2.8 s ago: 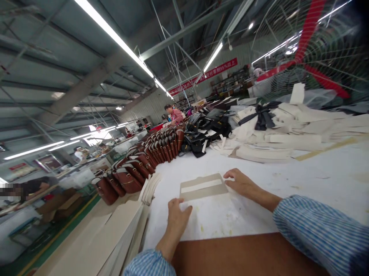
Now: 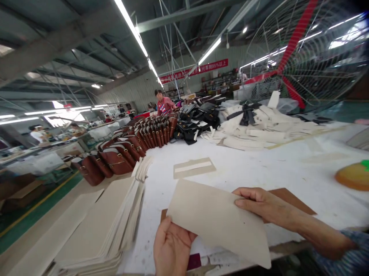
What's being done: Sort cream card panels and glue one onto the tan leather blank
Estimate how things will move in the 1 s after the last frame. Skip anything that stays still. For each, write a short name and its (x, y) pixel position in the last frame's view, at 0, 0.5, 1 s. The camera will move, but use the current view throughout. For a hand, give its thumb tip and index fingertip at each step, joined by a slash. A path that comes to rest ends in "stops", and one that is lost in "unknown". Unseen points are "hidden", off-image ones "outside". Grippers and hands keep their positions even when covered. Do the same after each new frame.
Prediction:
plain cream card panel with rounded corners: (218, 218) (249, 258) (206, 215)
left hand: (169, 215)/(177, 204) (226, 246)/(230, 255) (187, 214)/(176, 205)
right hand: (234, 201)/(231, 208) (234, 217)/(219, 206) (239, 226)/(226, 212)

